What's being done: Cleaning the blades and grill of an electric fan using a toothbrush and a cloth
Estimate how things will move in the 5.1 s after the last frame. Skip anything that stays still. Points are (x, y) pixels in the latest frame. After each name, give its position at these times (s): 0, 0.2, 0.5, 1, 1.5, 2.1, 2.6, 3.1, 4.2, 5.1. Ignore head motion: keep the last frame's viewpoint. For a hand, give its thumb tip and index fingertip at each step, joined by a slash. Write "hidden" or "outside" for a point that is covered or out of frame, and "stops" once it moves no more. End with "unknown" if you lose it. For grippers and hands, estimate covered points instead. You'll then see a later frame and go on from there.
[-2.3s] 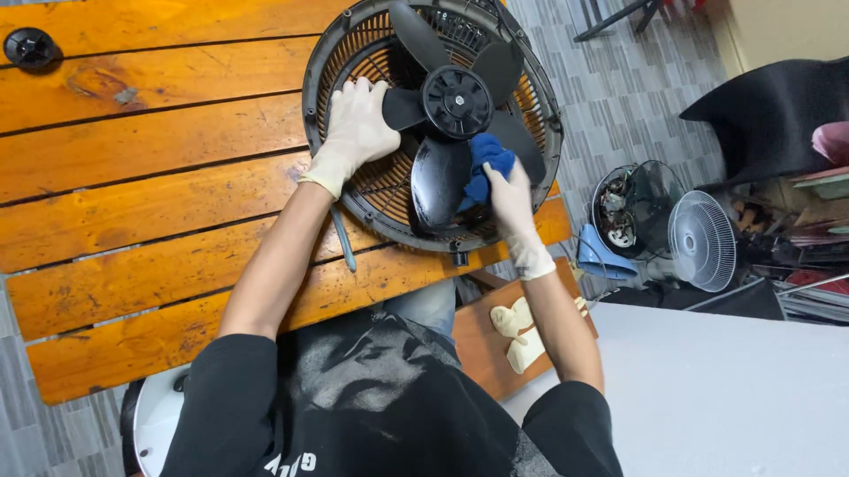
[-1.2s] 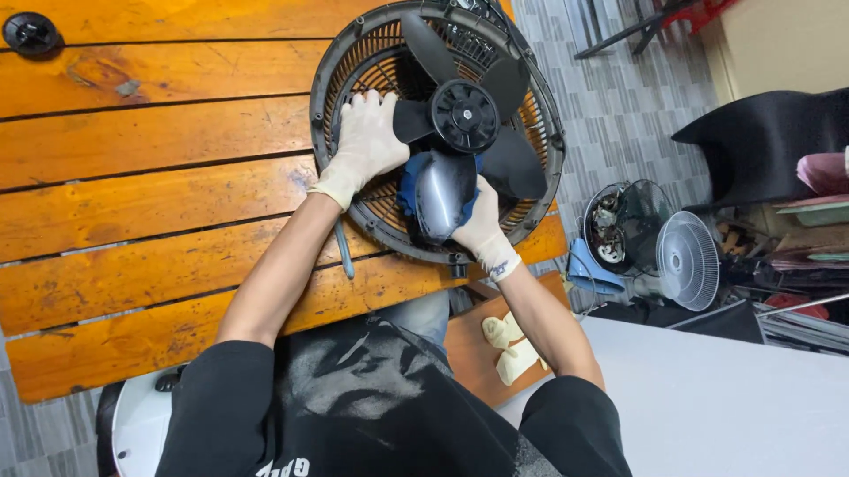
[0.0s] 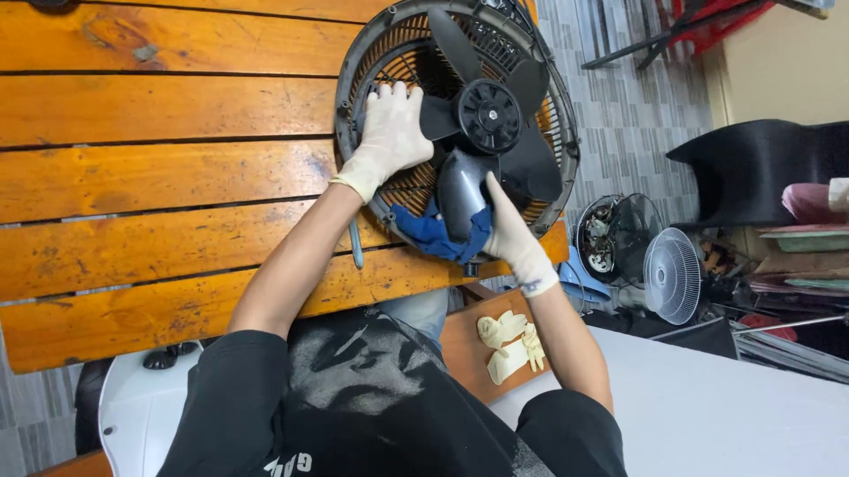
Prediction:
blue cloth: (440, 236) (421, 203) (416, 202) (489, 225) (421, 193) (420, 191) (461, 244) (492, 168) (490, 170) (515, 213)
left hand: (421, 141)/(415, 100) (422, 142)/(414, 102) (414, 140)/(415, 108) (416, 139)/(415, 106) (416, 140)/(415, 108) (415, 142)/(414, 103) (421, 141)/(415, 100) (419, 138)/(416, 98) (493, 95)/(471, 65) (483, 76)/(463, 85)
right hand: (486, 171)/(445, 190) (518, 158)/(482, 142) (489, 139)/(444, 147) (496, 186)/(483, 186) (506, 139)/(457, 140) (513, 142)/(464, 140) (497, 177)/(470, 181) (479, 193)/(495, 164) (480, 175)/(487, 151) (468, 187)/(466, 178)

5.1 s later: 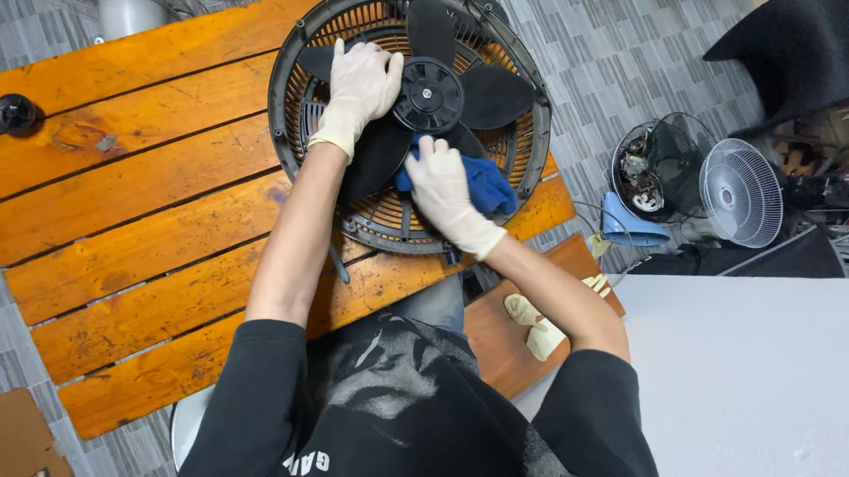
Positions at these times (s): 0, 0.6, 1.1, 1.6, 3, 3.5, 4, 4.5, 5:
blue cloth: (480, 183) (486, 187) (428, 166) (464, 170) (459, 169) (452, 205) (483, 177) (458, 207) (469, 227)
left hand: (401, 52)/(392, 67) (406, 55)/(396, 59) (406, 55)/(399, 60) (402, 52)/(397, 60) (405, 55)/(397, 65) (404, 53)/(399, 57) (407, 53)/(403, 58) (456, 122)/(441, 42) (463, 109)/(415, 39)
right hand: (423, 171)/(418, 162) (433, 170)/(413, 153) (435, 197)/(423, 150) (481, 186)/(478, 162) (469, 179)/(464, 158) (463, 213)/(450, 197) (477, 152)/(491, 162) (460, 165)/(443, 180) (478, 175)/(465, 200)

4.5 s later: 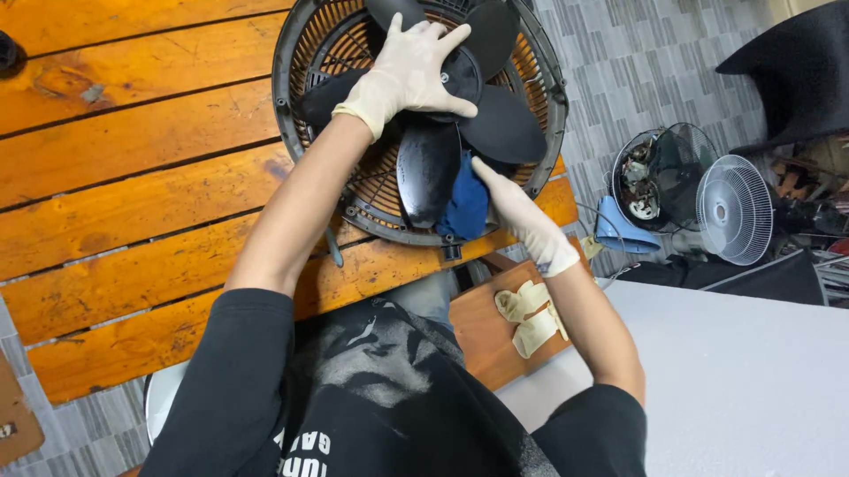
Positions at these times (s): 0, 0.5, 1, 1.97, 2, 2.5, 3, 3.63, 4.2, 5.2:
blue cloth: (466, 201) (475, 223) (433, 187) (469, 201) (468, 201) (456, 212) (485, 223) (430, 211) (479, 139) (483, 122)
left hand: (474, 113)/(467, 25) (483, 100)/(441, 19) (486, 100)/(434, 14) (480, 108)/(442, 18) (480, 110)/(442, 18) (474, 110)/(450, 18) (478, 107)/(448, 18) (479, 91)/(460, 24) (474, 71)/(463, 34) (476, 75)/(463, 39)
right hand: (474, 158)/(453, 172) (490, 171)/(473, 195) (458, 193)/(451, 172) (481, 99)/(412, 127) (481, 100)/(411, 132) (479, 95)/(408, 121) (493, 198)/(484, 213) (440, 222)/(431, 208) (460, 161)/(469, 129) (495, 147)/(480, 115)

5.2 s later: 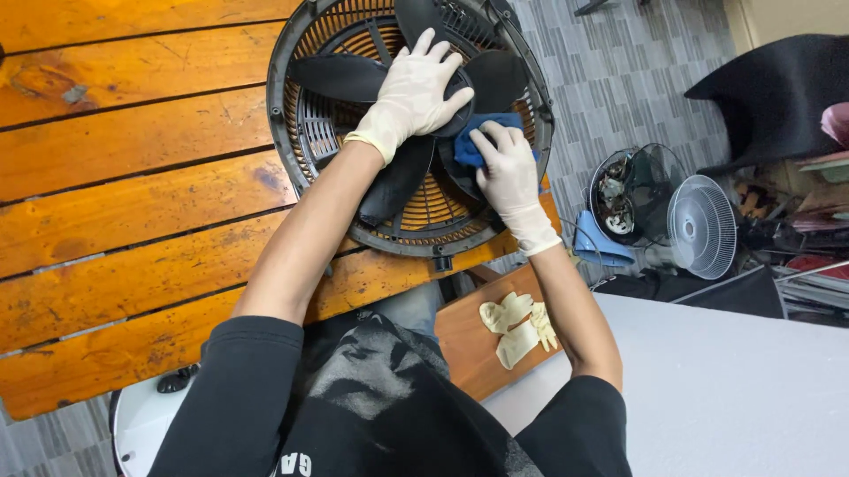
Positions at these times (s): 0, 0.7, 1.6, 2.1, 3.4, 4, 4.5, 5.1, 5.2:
blue cloth: (478, 138) (467, 181) (503, 186) (476, 133) (467, 205) (460, 220) (462, 226) (454, 230) (456, 236)
left hand: (472, 92)/(459, 57) (475, 111)/(461, 61) (475, 98)/(463, 59) (473, 96)/(459, 60) (472, 107)/(476, 78) stops
right hand: (489, 161)/(475, 131) (475, 231)/(457, 203) (434, 195)/(432, 165) (459, 150)/(483, 109) (481, 118)/(426, 131) (481, 130)/(420, 135) (479, 149)/(424, 175) (466, 142)/(416, 147) (464, 148)/(415, 171)

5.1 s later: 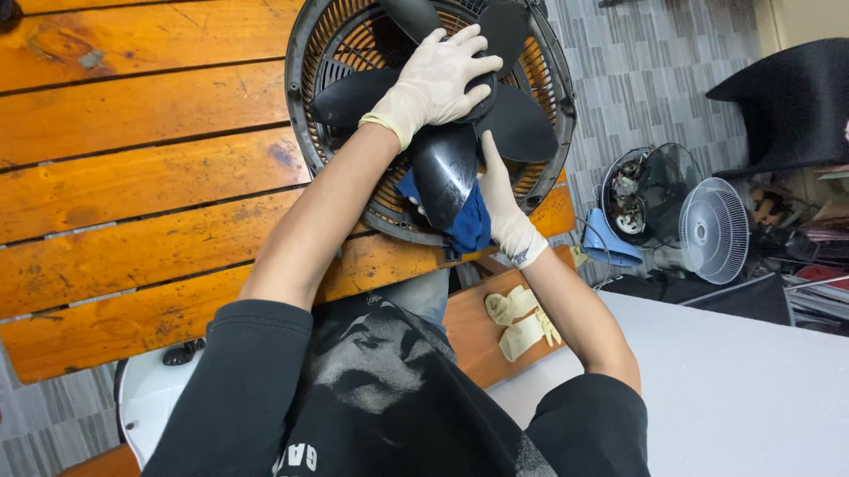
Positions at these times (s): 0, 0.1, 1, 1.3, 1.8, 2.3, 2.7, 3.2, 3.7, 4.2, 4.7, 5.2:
blue cloth: (466, 220) (467, 226) (480, 176) (485, 189) (459, 205) (482, 166) (477, 216) (517, 161) (485, 190) (591, 151) (448, 166) (454, 158)
left hand: (488, 90)/(500, 63) (489, 88)/(500, 60) (487, 76)/(496, 58) (487, 75)/(495, 59) (485, 74)/(495, 56) (484, 74)/(497, 57) (484, 77)/(497, 67) (460, 59)/(453, 29) (477, 55)/(463, 51) (482, 90)/(483, 42) (483, 84)/(491, 49) (483, 85)/(489, 47)
right hand: (484, 130)/(431, 133) (481, 136)/(429, 158) (402, 211)/(406, 175) (404, 212)/(407, 174) (446, 247)/(450, 203) (465, 183)/(477, 143) (482, 223)/(474, 206) (528, 133)/(538, 93) (543, 161)/(547, 136) (643, 147)/(661, 120) (454, 177)/(441, 152) (459, 169)/(444, 147)

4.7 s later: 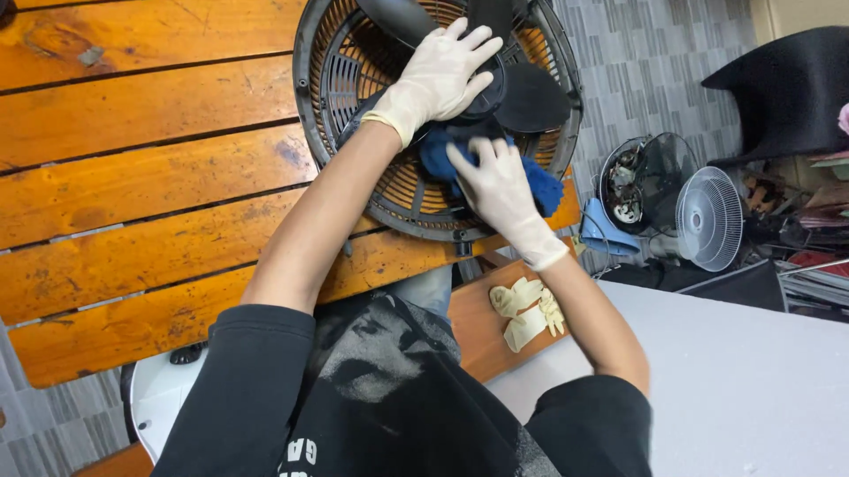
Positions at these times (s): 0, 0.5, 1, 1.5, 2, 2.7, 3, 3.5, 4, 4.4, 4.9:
blue cloth: (458, 159) (464, 150) (475, 136) (463, 151) (481, 144) (484, 213) (463, 213) (483, 215) (497, 217) (459, 207) (495, 206)
left hand: (492, 75)/(499, 40) (491, 76)/(497, 38) (494, 86)/(497, 38) (494, 91)/(498, 38) stops
right hand: (463, 169)/(451, 145) (469, 162)/(454, 140) (503, 136)/(488, 122) (477, 136)/(462, 125) (505, 128)/(497, 103) (522, 116)/(463, 137) (520, 139)/(452, 167) (534, 150)/(474, 179) (528, 170)/(507, 184) (521, 113)/(470, 116) (548, 131)/(470, 153)

